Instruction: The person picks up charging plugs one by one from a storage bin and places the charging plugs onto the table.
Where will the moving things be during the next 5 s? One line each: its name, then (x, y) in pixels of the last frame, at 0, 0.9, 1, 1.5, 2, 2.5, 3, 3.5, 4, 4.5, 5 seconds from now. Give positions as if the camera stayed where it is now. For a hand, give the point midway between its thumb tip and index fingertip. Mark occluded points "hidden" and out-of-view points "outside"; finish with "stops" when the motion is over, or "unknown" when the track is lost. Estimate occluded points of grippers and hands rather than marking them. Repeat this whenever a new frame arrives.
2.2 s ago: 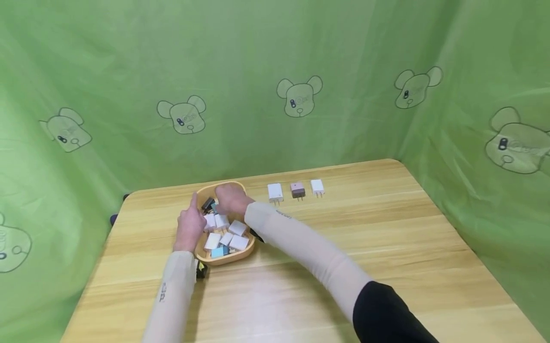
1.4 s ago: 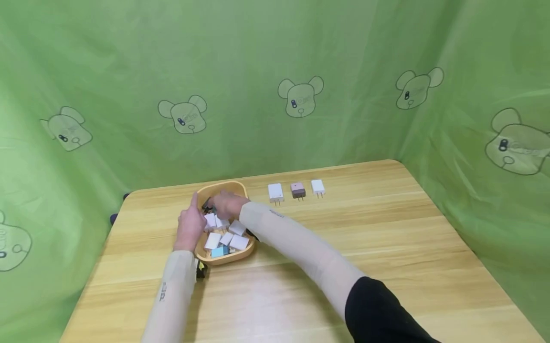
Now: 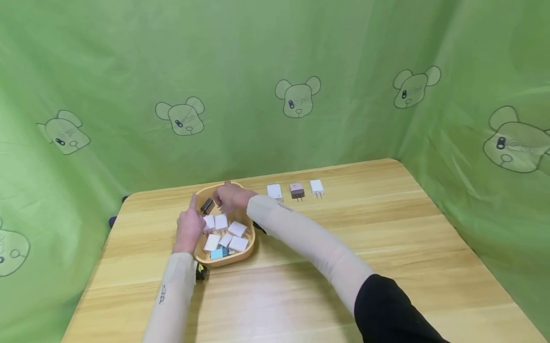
teal charging plug: hidden (223, 202) (224, 203) (228, 201) (234, 197) (250, 194) (270, 187) (291, 180) (312, 176) (321, 179) (333, 177)
right hand: (238, 208) (240, 205) (240, 205) (244, 202) (246, 199) (262, 195) (282, 187) (304, 180) (326, 177) (335, 180) (346, 179)

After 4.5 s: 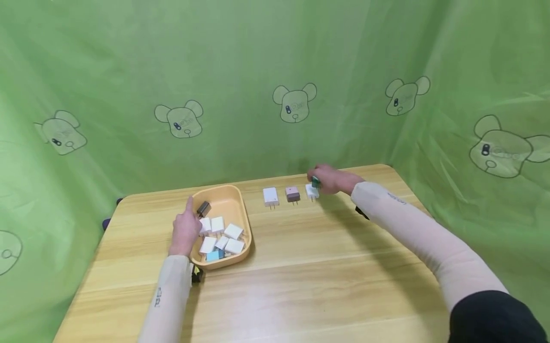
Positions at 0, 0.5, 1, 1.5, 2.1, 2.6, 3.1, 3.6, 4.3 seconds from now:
teal charging plug: (316, 182) (328, 181) (328, 185) (328, 189) stops
right hand: (330, 183) (341, 183) (341, 188) (343, 193) (344, 194) (339, 184) (319, 177) (293, 176) (261, 189)

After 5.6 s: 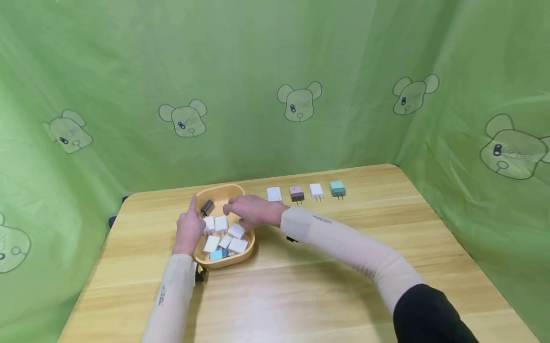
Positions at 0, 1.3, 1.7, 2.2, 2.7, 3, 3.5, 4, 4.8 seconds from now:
white charging plug: (236, 232) (235, 232) (234, 232) (234, 233) (234, 233) (234, 231) (233, 226) (235, 220) (241, 212)
right hand: (249, 218) (252, 233) (251, 234) (250, 234) (249, 233) (248, 232) (247, 227) (248, 221) (253, 212)

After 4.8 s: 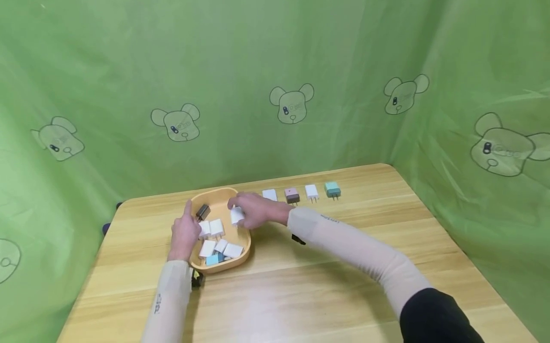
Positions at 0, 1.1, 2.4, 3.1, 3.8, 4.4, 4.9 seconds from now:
white charging plug: (236, 215) (256, 207) (272, 217) stops
right hand: (248, 215) (268, 206) (284, 216) (283, 219) (282, 204) (272, 202) (259, 205)

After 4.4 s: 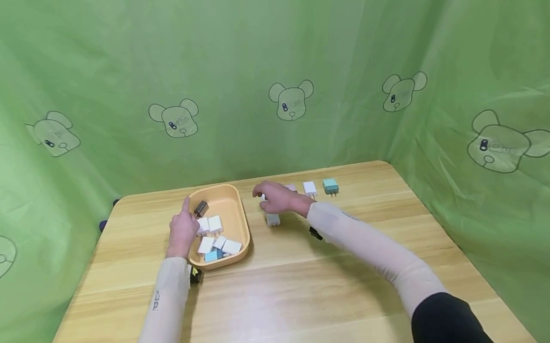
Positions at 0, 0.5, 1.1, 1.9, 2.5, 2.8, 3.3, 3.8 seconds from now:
right hand: (271, 199) (258, 202) (246, 212) (239, 226) (238, 240) (237, 243) stops

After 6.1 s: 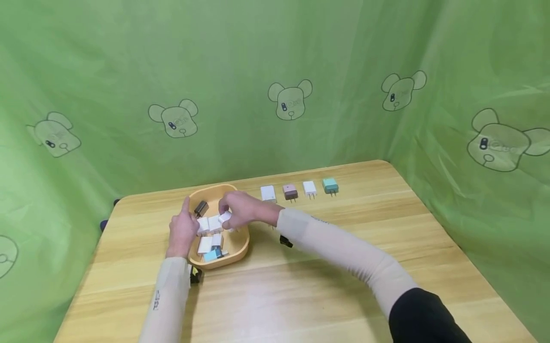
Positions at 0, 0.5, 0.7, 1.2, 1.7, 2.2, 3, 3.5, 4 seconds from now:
white charging plug: (226, 219) (237, 208) (245, 204) (265, 200) (282, 203) (292, 209) (294, 213) stops
right hand: (238, 222) (249, 209) (257, 206) (278, 201) (294, 203) (305, 206) (305, 211) (303, 199) (289, 192)

